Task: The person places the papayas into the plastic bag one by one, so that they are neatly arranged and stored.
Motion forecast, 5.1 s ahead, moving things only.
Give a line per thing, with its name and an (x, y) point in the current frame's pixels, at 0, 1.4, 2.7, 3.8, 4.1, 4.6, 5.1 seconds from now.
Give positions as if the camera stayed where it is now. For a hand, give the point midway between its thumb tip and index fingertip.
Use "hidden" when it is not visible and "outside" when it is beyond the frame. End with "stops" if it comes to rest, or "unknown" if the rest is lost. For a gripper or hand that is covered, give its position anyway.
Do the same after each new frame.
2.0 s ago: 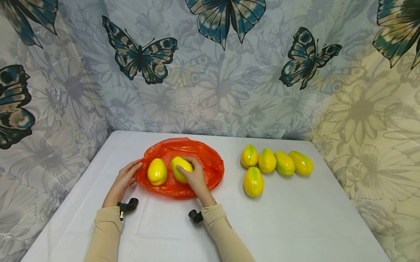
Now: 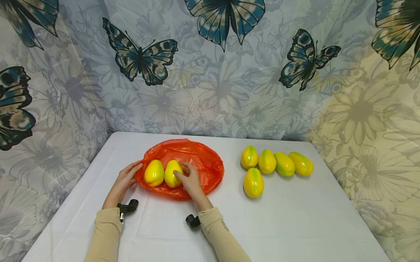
right hand: (182, 166) (198, 161) (232, 157) (259, 164) (262, 167) (261, 173) (260, 174)

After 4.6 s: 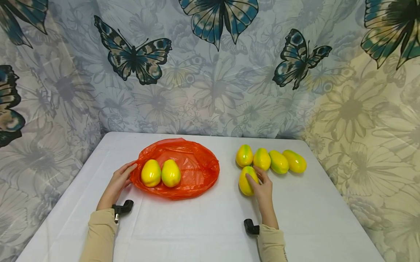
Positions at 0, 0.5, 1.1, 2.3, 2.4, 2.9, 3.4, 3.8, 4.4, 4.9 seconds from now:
yellow papaya: (249, 181) (248, 181) (246, 177) (217, 168) (216, 168) (208, 167) (200, 168) (196, 170) (191, 173) (189, 173)
right hand: (256, 171) (255, 172) (253, 169) (222, 160) (220, 159) (211, 158) (203, 160) (198, 161) (194, 164) (192, 166)

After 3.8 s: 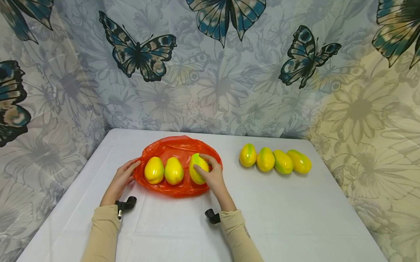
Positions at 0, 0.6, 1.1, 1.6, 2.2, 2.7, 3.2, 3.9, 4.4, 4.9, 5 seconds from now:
yellow papaya: (199, 169) (194, 171) stops
right hand: (202, 160) (197, 163) (196, 164) (195, 166) (195, 166) (195, 165) (201, 160) (217, 150) (229, 145) (244, 141) (246, 141)

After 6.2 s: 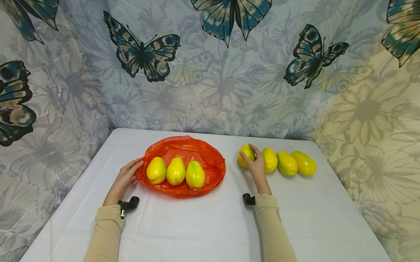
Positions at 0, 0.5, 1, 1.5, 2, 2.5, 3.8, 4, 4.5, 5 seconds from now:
yellow papaya: (246, 156) (241, 156) (239, 157) (238, 158) (236, 154) (230, 153) (214, 159) (213, 161) (212, 164) (212, 166)
right hand: (251, 149) (248, 153) (246, 154) (247, 154) (244, 151) (238, 150) (221, 156) (219, 158) (219, 161) (218, 164)

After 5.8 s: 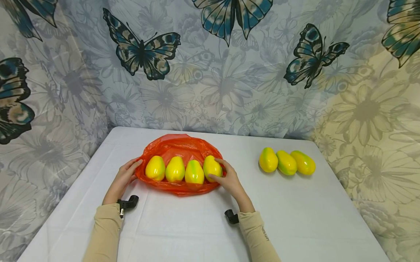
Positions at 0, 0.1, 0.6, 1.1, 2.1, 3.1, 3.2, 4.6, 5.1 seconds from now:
yellow papaya: (268, 160) (268, 160) (268, 160) (268, 160) (268, 160) (266, 159) (266, 159) (256, 158) (248, 155)
right hand: (217, 167) (217, 168) (218, 168) (222, 163) (251, 149) (271, 152) (271, 152) (264, 156) (256, 154)

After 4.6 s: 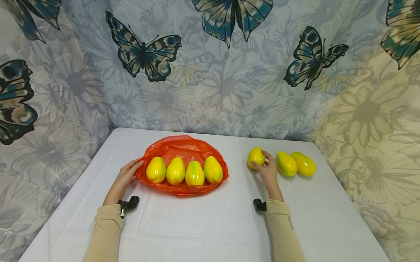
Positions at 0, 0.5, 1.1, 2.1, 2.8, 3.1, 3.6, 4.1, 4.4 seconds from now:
yellow papaya: (257, 159) (248, 156) (234, 152) (215, 147) (202, 145) (195, 146) (184, 147) (176, 148) (172, 148)
right hand: (264, 157) (256, 155) (241, 150) (221, 145) (208, 143) (201, 144) (190, 144) (181, 146) (176, 146)

